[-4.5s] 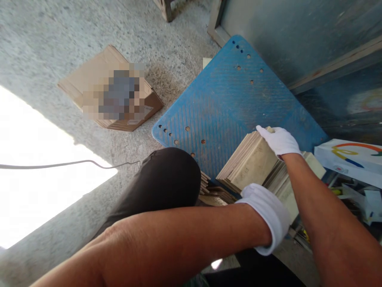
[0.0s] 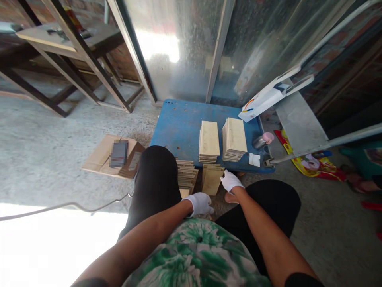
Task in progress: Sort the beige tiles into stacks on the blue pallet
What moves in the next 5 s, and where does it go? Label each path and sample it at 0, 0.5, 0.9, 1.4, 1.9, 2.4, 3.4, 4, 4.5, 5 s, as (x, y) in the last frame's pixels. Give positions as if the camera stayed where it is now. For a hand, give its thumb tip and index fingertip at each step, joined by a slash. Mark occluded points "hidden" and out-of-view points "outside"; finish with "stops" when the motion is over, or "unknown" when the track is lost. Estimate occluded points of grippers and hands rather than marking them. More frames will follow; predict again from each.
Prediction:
beige tile: (211, 182) (211, 182) (211, 182) (211, 182) (211, 182) (211, 182) (211, 191) (217, 188) (221, 170) (210, 150)
left hand: (211, 211)/(206, 209) (205, 207)/(199, 204) (205, 212)/(200, 208) (206, 212)/(200, 208) (206, 212)/(200, 208) (206, 208)/(201, 206) (203, 207)/(199, 203) (212, 194)/(207, 183) (220, 174)/(218, 179) (212, 151)/(208, 159)
right hand: (222, 178)/(225, 172) (221, 179)/(224, 170) (219, 178)/(224, 170) (217, 182)/(222, 170) (216, 182)/(222, 169) (218, 181)/(224, 170) (216, 190)/(218, 191) (224, 182)/(225, 185) (236, 145)/(233, 145) (201, 164)/(219, 152)

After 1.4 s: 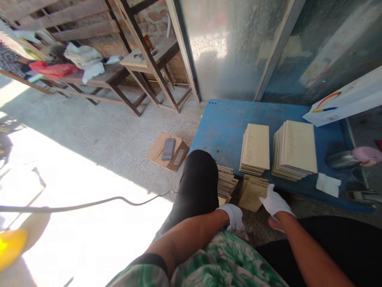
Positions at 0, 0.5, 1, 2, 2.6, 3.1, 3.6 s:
beige tile: (253, 197) (253, 197) (253, 197) (252, 206) (263, 210) (274, 192) (259, 161)
left hand: (244, 231)/(237, 222) (245, 231)/(238, 223) (245, 227)/(239, 221) (242, 225)/(237, 217) (256, 215)/(249, 198) (273, 198)/(268, 201) (262, 164)/(255, 172)
right hand: (261, 197)/(269, 184) (260, 197)/(270, 184) (262, 197)/(272, 184) (260, 207)/(262, 209) (275, 207)/(275, 210) (304, 163)/(296, 161) (246, 176)/(270, 164)

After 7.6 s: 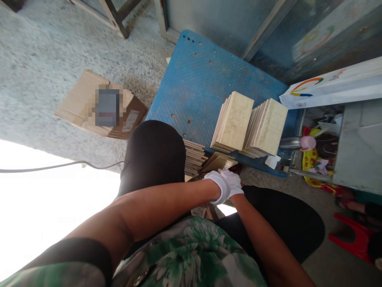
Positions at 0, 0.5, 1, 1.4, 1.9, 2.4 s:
beige tile: hidden (226, 178) (230, 170) (236, 159) (244, 131) (242, 121)

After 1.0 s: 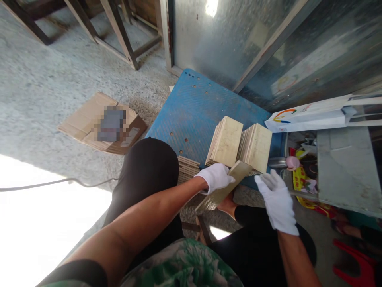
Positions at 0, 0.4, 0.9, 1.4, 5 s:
beige tile: (224, 187) (230, 175) (234, 149) (231, 139) (231, 140)
left hand: (234, 181)/(227, 182) (234, 167)/(226, 172) (237, 154)/(228, 146) (245, 178)/(241, 175) unknown
right hand: (255, 178)/(269, 169) (213, 188)/(240, 173) (227, 156)/(240, 150) (220, 144)/(242, 141) (219, 188)/(233, 179)

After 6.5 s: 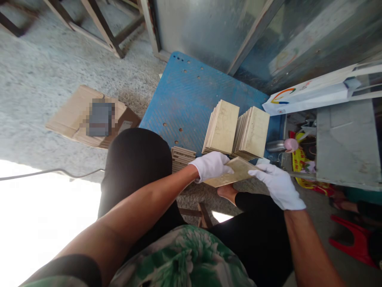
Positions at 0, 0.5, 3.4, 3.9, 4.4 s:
beige tile: (230, 172) (226, 164) (226, 126) stops
beige tile: hidden hidden (209, 169) (209, 173) (220, 178)
left hand: (232, 172)/(228, 172) (230, 153)/(223, 159) unknown

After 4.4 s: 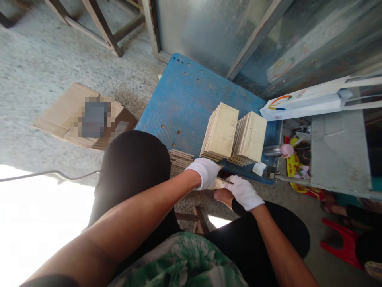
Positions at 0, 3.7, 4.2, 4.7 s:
beige tile: (218, 183) (224, 130) stops
right hand: (223, 184)/(225, 184) (243, 130)/(239, 135) (221, 168)/(223, 163) (215, 180)/(215, 178)

